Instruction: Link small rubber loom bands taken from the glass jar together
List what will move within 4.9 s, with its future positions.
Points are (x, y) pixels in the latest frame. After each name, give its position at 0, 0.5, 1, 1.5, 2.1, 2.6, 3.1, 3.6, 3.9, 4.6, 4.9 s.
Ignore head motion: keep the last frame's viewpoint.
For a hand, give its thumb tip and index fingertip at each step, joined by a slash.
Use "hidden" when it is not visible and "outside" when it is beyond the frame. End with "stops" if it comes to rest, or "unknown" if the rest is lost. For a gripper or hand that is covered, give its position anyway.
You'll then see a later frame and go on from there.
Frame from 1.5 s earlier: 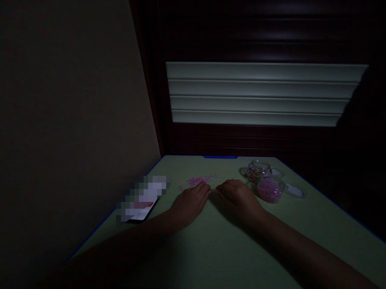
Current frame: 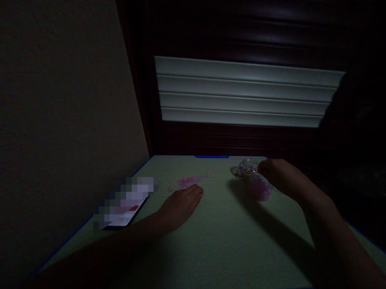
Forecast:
left hand: (200, 196)/(202, 198) (200, 196)/(202, 197) (200, 197)/(202, 199) (192, 195)/(192, 197) (165, 186)/(168, 189) (166, 187)/(170, 190) (167, 187)/(170, 191) (175, 190)/(181, 191) (194, 196)/(196, 198) (199, 198)/(201, 199) (200, 199)/(202, 202)
right hand: (262, 170)/(261, 177) (266, 171)/(266, 179) (228, 186)/(228, 191) (217, 196)/(220, 202) (219, 197)/(220, 203) (219, 197)/(220, 202) (218, 197)/(218, 201) (220, 194)/(222, 199) (222, 191)/(223, 198) (216, 196)/(210, 194) (213, 198)/(207, 194)

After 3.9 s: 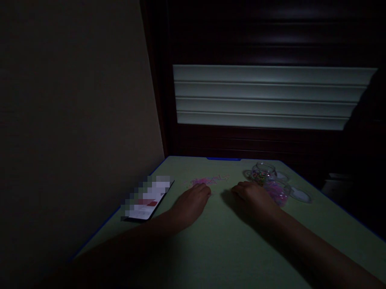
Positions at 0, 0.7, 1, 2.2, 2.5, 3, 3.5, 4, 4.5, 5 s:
small rubber loom band: (211, 193) (217, 192) (218, 193) (236, 186) (260, 177) hidden hidden hidden hidden hidden
left hand: (208, 196)/(210, 199) (212, 198)/(214, 199) (213, 200)/(215, 202) (214, 201)/(215, 204) (214, 201)/(214, 203) (214, 201)/(214, 204) (214, 201)/(215, 204) (214, 201)/(215, 204) (213, 201)/(214, 204) (194, 183)/(194, 186)
right hand: (236, 193)/(236, 200) (229, 197)/(224, 195) (227, 200)/(220, 195) (243, 187)/(243, 191) (267, 180)/(266, 179) (277, 183)/(275, 182) (275, 183)/(275, 184) (278, 181)/(275, 184) (240, 196)/(239, 201) (234, 198)/(235, 205)

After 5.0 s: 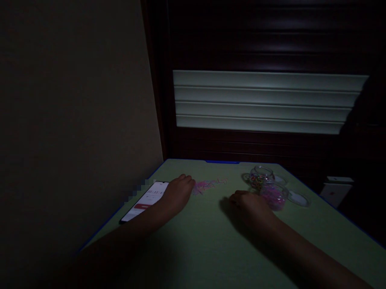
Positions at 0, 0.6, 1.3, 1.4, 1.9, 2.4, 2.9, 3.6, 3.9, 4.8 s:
small rubber loom band: hidden hidden hidden hidden hidden hidden (210, 194) (215, 198) (217, 199) (219, 199)
left hand: (193, 187)/(193, 190) (178, 188)/(180, 190) (178, 189)/(179, 191) (178, 188)/(180, 191) (179, 188)/(182, 189) (187, 191)/(192, 190) (205, 201)/(208, 203) (208, 204)/(211, 207) (209, 206)/(211, 207) (211, 208)/(215, 209)
right hand: (233, 202)/(234, 209) (233, 204)/(232, 210) (232, 204)/(232, 211) (232, 204)/(231, 211) (232, 205)/(232, 211) (232, 204)/(232, 211) (232, 204)/(233, 211) (232, 204)/(232, 211) (230, 204)/(224, 206) (227, 206)/(225, 209)

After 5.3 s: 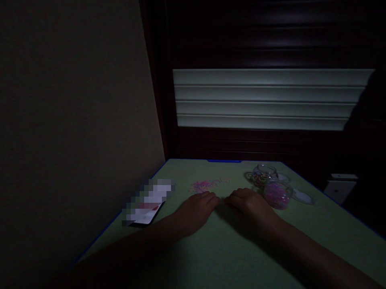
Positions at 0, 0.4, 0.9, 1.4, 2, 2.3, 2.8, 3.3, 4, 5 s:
small rubber loom band: (222, 199) (222, 199) (223, 200) (234, 194) hidden hidden hidden hidden hidden hidden
left hand: (215, 207)/(218, 208) (216, 207)/(216, 208) (216, 207)/(217, 209) (214, 207)/(217, 209) (215, 208)/(217, 209) (215, 207)/(217, 210) (214, 207)/(216, 209) (214, 207)/(216, 210) (214, 207)/(215, 210) (189, 187)/(191, 192)
right hand: (231, 207)/(229, 210) (232, 208)/(227, 209) (233, 205)/(228, 205) (241, 195)/(240, 201) (258, 187)/(254, 187) (270, 184)/(266, 184) (272, 184)/(272, 184) (274, 184)/(273, 183) (237, 205)/(237, 210) (237, 203)/(237, 210)

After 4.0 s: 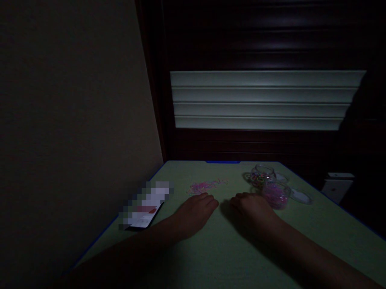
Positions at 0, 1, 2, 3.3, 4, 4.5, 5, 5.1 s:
left hand: (213, 209)/(214, 212) (187, 189)/(189, 194) (189, 191)/(189, 195) (187, 194)/(190, 197) (188, 193)/(192, 197) (188, 194)/(192, 192) (198, 197)/(202, 197) (202, 198)/(205, 199)

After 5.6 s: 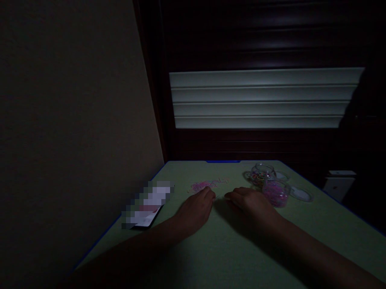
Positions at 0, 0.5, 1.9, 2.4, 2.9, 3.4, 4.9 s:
small rubber loom band: (218, 197) (221, 199) (244, 185) hidden hidden hidden hidden
left hand: (212, 201)/(214, 202) (216, 205)/(217, 207) (214, 207)/(216, 207) (214, 206)/(216, 207) (214, 206)/(216, 207) (213, 207)/(215, 208) (186, 187)/(187, 189)
right hand: (231, 202)/(227, 202) (227, 205)/(225, 205) (252, 189)/(247, 189) (268, 183)/(268, 182) (269, 185)/(272, 183) (261, 185)/(255, 183) (237, 204)/(237, 210)

